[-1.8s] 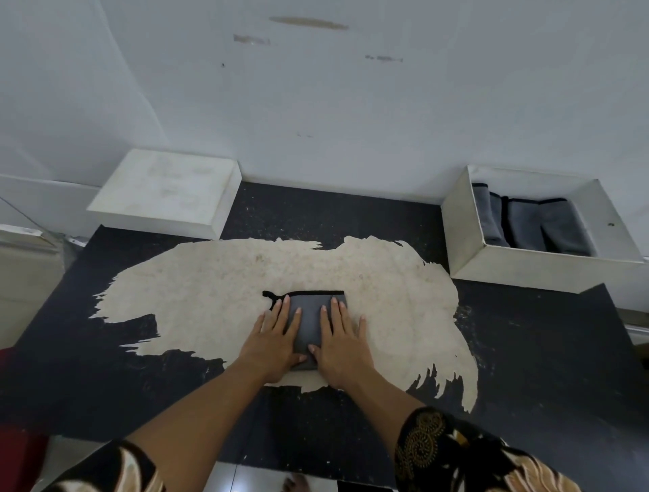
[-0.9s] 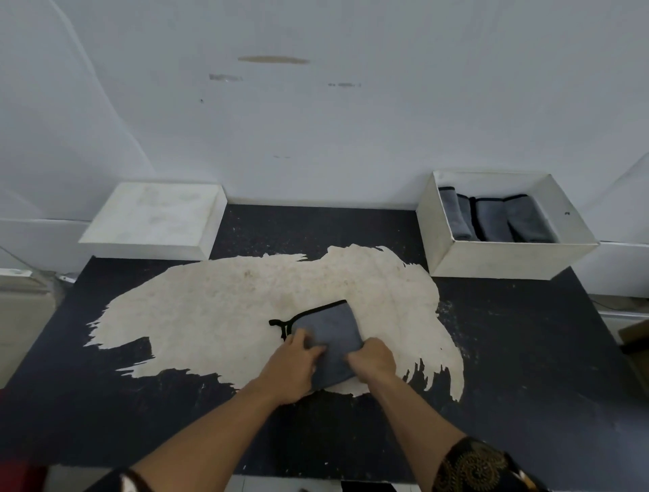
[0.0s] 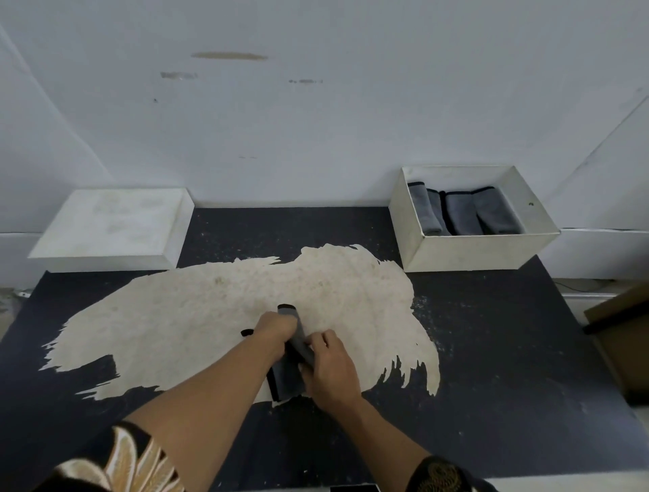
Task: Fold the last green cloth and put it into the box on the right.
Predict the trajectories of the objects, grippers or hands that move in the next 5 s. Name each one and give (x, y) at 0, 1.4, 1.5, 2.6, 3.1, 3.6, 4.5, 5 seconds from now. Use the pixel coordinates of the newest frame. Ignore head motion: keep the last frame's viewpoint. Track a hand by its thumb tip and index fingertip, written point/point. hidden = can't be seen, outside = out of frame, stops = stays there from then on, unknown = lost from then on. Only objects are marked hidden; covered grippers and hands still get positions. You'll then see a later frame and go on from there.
grey cloth with black trim: (290, 352) (271, 346) (273, 348) (301, 305) (414, 256) (483, 203) (459, 203) (458, 208)
left hand: (296, 323)/(290, 331) (266, 363)/(254, 351) (269, 366)/(251, 352) (286, 276)/(296, 281) (401, 236)/(404, 241) (476, 206)/(482, 197) (451, 209)/(443, 190) (452, 221)/(449, 200)
right hand: (303, 362)/(305, 345) (277, 380)/(277, 364) (272, 383)/(278, 355) (291, 297)/(303, 285) (415, 245)/(420, 237) (493, 196)/(500, 193) (475, 206)/(471, 190) (460, 228)/(455, 201)

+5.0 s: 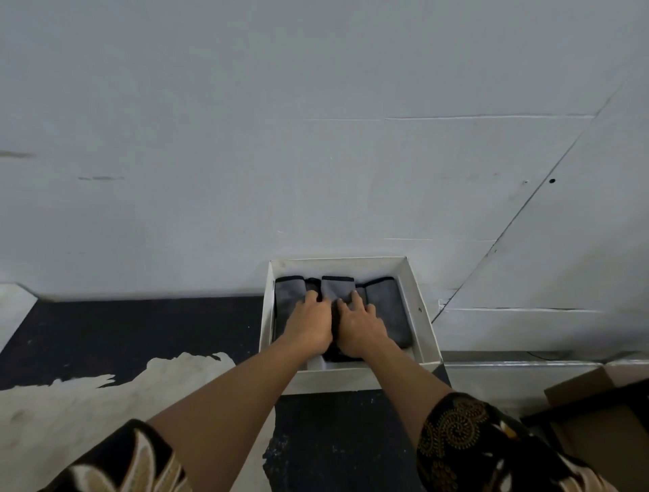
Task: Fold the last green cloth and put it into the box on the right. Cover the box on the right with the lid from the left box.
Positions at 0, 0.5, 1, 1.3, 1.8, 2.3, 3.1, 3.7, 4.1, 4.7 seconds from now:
white box lid: (12, 307) (12, 307) (12, 307) (12, 307) (12, 307) (12, 307) (32, 338) (41, 338) (88, 297) (271, 257)
left hand: (325, 330)/(327, 300) (284, 345)/(283, 307) (49, 474)/(57, 403) outside outside outside outside outside outside (40, 352)/(43, 299)
right hand: (339, 336)/(340, 298) (301, 336)/(324, 298) (67, 464)/(136, 390) outside/(40, 416) outside outside outside outside outside/(43, 338) (217, 405)/(293, 354)

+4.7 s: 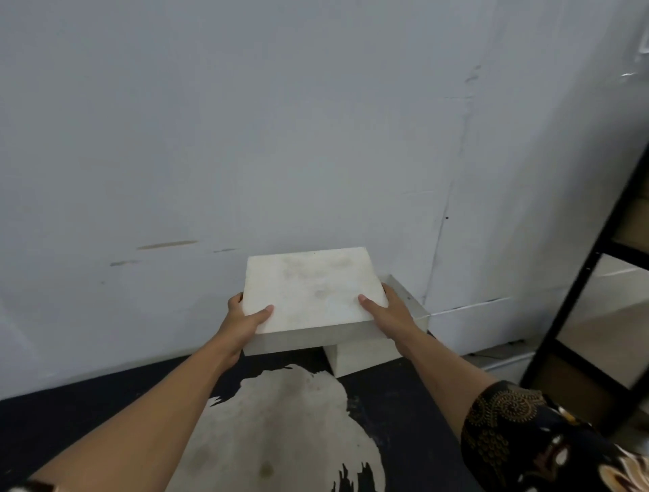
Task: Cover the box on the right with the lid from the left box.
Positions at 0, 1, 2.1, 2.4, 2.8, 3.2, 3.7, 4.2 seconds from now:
white box lid: (312, 291) (382, 295) (373, 293) (372, 291) (372, 300) (370, 305) stops
left hand: (271, 304)/(248, 294) (363, 303)/(336, 304) (353, 301)/(337, 299) (351, 302)/(337, 300) (352, 312)/(333, 306) (349, 320)/(320, 313) (371, 344)/(327, 310) (361, 343)/(327, 312)
right hand: (362, 292)/(376, 282) (422, 287)/(426, 286) (408, 283)/(410, 284) (408, 283)/(409, 282) (409, 295)/(409, 291) (400, 305)/(406, 291) (402, 305)/(409, 292) (404, 306)/(410, 294)

